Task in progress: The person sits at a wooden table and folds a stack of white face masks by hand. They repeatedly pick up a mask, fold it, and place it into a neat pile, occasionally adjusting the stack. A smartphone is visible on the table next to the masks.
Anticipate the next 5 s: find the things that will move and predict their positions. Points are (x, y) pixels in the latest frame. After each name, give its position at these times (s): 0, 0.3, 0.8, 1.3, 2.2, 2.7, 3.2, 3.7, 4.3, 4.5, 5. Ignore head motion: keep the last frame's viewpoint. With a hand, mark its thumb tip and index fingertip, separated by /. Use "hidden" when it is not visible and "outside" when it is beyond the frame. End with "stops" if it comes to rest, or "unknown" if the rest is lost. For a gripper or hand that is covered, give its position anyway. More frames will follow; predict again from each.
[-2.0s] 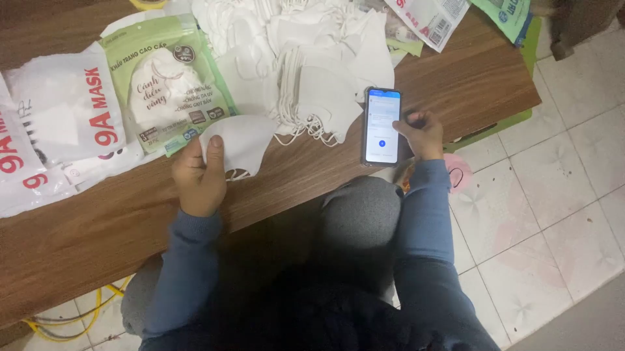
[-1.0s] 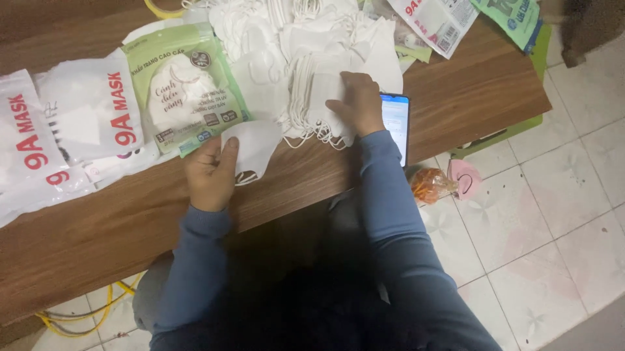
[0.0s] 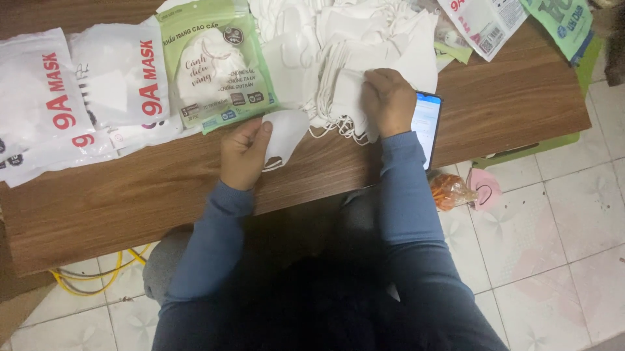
stack of white face masks: (284, 135) (290, 140) (290, 140) (278, 126) (298, 142) (292, 135) (286, 136) (296, 143) (300, 140) (300, 147) (288, 137)
white face mask: (353, 99) (353, 98) (353, 99) (350, 109) (300, 142) hidden hidden hidden hidden hidden hidden
white face mask: hidden hidden hidden hidden (367, 78) (358, 94) (308, 140) (305, 144) hidden hidden hidden
white face mask: hidden hidden hidden hidden hidden hidden hidden (369, 89) (369, 89) (363, 90) (337, 135)
left hand: (269, 121)/(275, 118) (269, 123)/(275, 119) (269, 123)/(274, 120) (260, 122)/(265, 117) (276, 129)/(278, 122) (275, 128)/(279, 123) (267, 120)/(274, 115) (274, 123)/(282, 121) (272, 131)/(276, 114) (274, 135)/(285, 126) (280, 129)/(281, 125)
right hand: (369, 83)/(366, 74) (369, 83)/(367, 76) (358, 93)/(362, 71) (353, 102)/(359, 95) (320, 110)/(321, 102) (353, 96)/(361, 83) (306, 128)/(316, 118) (300, 131)/(309, 122) (355, 84)/(367, 64) (352, 95)/(373, 72) (331, 115)/(334, 105)

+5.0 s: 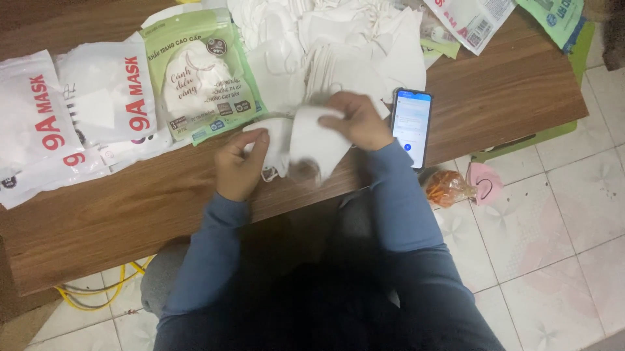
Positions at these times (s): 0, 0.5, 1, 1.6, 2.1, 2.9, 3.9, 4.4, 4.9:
stack of white face masks: (274, 144) (283, 151) (284, 153) (282, 154) (278, 151) (286, 151) (288, 151) (275, 148) (293, 163)
white face mask: (318, 141) (283, 151) hidden hidden hidden hidden hidden hidden hidden
white face mask: hidden (356, 78) (353, 87) (348, 94) (340, 95) (289, 149) hidden hidden hidden
white face mask: hidden hidden hidden hidden hidden (343, 82) (340, 84) (317, 146) (300, 163)
left hand: (266, 136)/(267, 132) (266, 140)/(267, 137) (266, 141)/(268, 141) (265, 141)/(267, 140) (262, 138)/(264, 136) (261, 133)/(267, 133) (265, 139)/(268, 139) (260, 134)/(264, 133) (278, 144)/(279, 140)
right hand: (316, 119)/(319, 110) (318, 101)/(316, 92) (349, 90)/(371, 67) (359, 85)/(364, 83) (360, 75)/(355, 65) (304, 123)/(299, 118) (334, 90)/(346, 72) (311, 130)/(308, 116) (285, 149)/(287, 142)

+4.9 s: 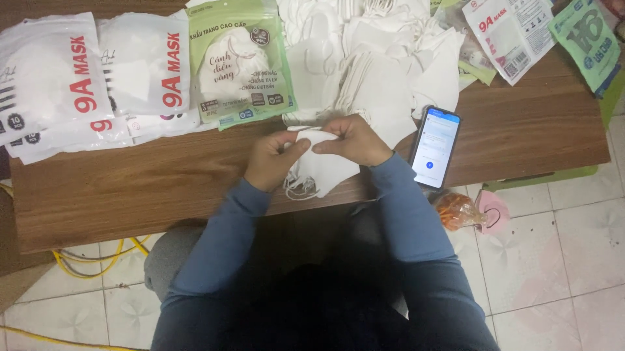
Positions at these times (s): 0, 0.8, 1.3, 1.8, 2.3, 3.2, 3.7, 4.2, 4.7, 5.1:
stack of white face masks: (318, 163) (316, 155) (310, 151) (316, 152) (318, 154) (313, 150) (305, 146) (301, 148) (310, 144) (317, 155)
white face mask: (383, 96) (381, 99) (360, 126) (320, 152) hidden hidden hidden hidden hidden hidden
white face mask: hidden hidden hidden (388, 83) (382, 96) (324, 146) (317, 142) (347, 125) (317, 138) hidden
left hand: (308, 141)/(309, 138) (289, 133)/(298, 122) (294, 143)/(304, 135) (297, 135)/(300, 135) (300, 137)/(303, 139) (288, 125)/(299, 131) (279, 121)/(288, 125) (279, 122)/(292, 125) (271, 111)/(291, 119) (300, 134)/(299, 133)
right hand: (314, 147)/(315, 141) (374, 103)/(392, 88) (363, 102)/(369, 89) (345, 111)/(347, 101) (385, 97)/(406, 80) (331, 129)/(330, 115) (333, 133)/(331, 122) (373, 106)/(370, 95) (346, 115)/(343, 107) (386, 90)/(396, 78)

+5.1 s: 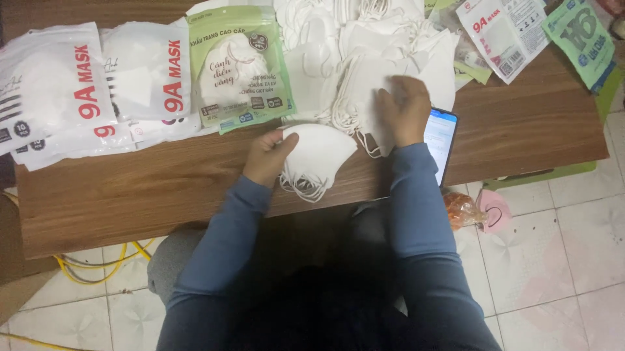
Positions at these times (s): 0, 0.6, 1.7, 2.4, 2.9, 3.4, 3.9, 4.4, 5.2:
stack of white face masks: (316, 155) (309, 147) (313, 149) (306, 145) (308, 143) (311, 145) (310, 145) (314, 149) (315, 147)
white face mask: (375, 98) (372, 81) (316, 146) hidden hidden hidden hidden hidden hidden
white face mask: hidden hidden (372, 94) (371, 97) (318, 131) (319, 140) hidden hidden hidden
white face mask: hidden hidden hidden hidden hidden (369, 84) (369, 84) (362, 93) (319, 143)
left hand: (299, 134)/(299, 134) (286, 127)/(292, 125) (288, 136)/(296, 124) (288, 128)/(290, 121) (287, 122)/(298, 123) (281, 119)/(295, 123) (288, 130)/(289, 122) (298, 144)/(301, 130) (297, 130)/(300, 130)
right hand: (383, 90)/(392, 78) (402, 79)/(405, 75) (377, 104)/(401, 77) (393, 86)/(400, 78) (336, 116)/(341, 109) (336, 121)/(339, 114) (373, 101)/(396, 76) (381, 92)/(376, 82) (380, 90)/(376, 85)

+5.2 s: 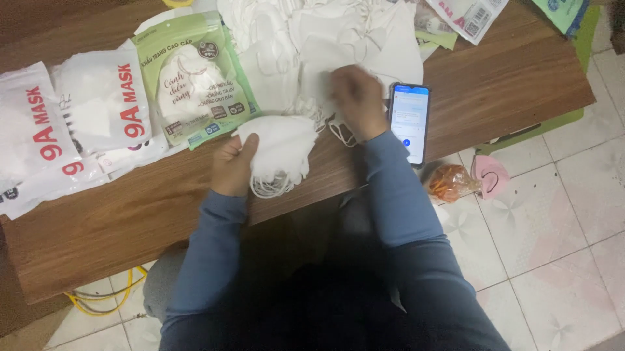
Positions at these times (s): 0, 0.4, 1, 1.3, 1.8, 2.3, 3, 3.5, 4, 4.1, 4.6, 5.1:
stack of white face masks: (281, 148) (283, 153) (280, 156) (273, 149) (261, 144) (275, 151) (264, 152) (266, 168) (307, 113) (328, 93) (328, 87) (328, 87)
small bunch of white face masks: hidden hidden hidden hidden hidden hidden hidden (180, 124) (184, 129) (202, 129) (254, 139) (271, 146)
white face mask: (324, 78) (325, 84) (305, 111) (310, 103) (319, 148) (287, 143) hidden hidden hidden hidden hidden hidden
white face mask: hidden hidden hidden hidden hidden hidden hidden hidden hidden hidden (338, 83) (285, 143)
left hand: (258, 134)/(263, 134) (265, 137)/(264, 135) (263, 135)/(262, 134) (249, 132)/(251, 128) (228, 128)/(235, 118) (242, 129)/(258, 123) (248, 128)/(252, 121) (136, 125)/(135, 109) (142, 126)/(143, 109) (160, 124)/(159, 109) (229, 128)/(235, 118) (237, 129)/(249, 122)
right hand: (337, 78)/(332, 74) (330, 95)/(346, 72) (314, 100)/(321, 66) (330, 89)/(325, 82) (321, 118)/(313, 116) (290, 123)/(294, 116) (280, 117)/(283, 112) (275, 170)/(273, 125) (326, 113)/(325, 75) (341, 96)/(355, 58) (352, 71)/(354, 62) (287, 124)/(289, 117)

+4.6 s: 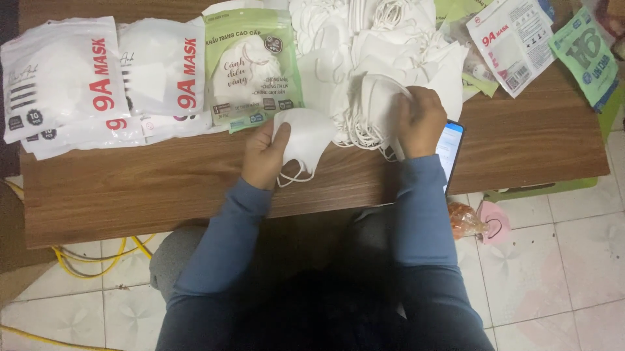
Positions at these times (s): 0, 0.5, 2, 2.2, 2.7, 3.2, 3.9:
small bunch of white face masks: (305, 137) (318, 147) (315, 145) (319, 151) (315, 146) (315, 154) (317, 157)
white face mask: (387, 103) (330, 147) (318, 143) hidden hidden hidden hidden
white face mask: hidden hidden (383, 100) (383, 100) (320, 141) (319, 153) hidden
white face mask: hidden hidden hidden hidden hidden (388, 94) (380, 104)
left hand: (285, 121)/(291, 113) (294, 124)/(303, 120) (290, 125)/(292, 110) (295, 132)/(302, 122) (287, 120)/(296, 125) (295, 122)/(299, 123) (298, 130)/(303, 124)
right hand: (404, 96)/(408, 88) (338, 131)/(340, 125) (384, 109)/(407, 88) (380, 114)/(409, 89) (343, 126)/(345, 113) (367, 106)/(370, 97) (368, 114)/(402, 84)

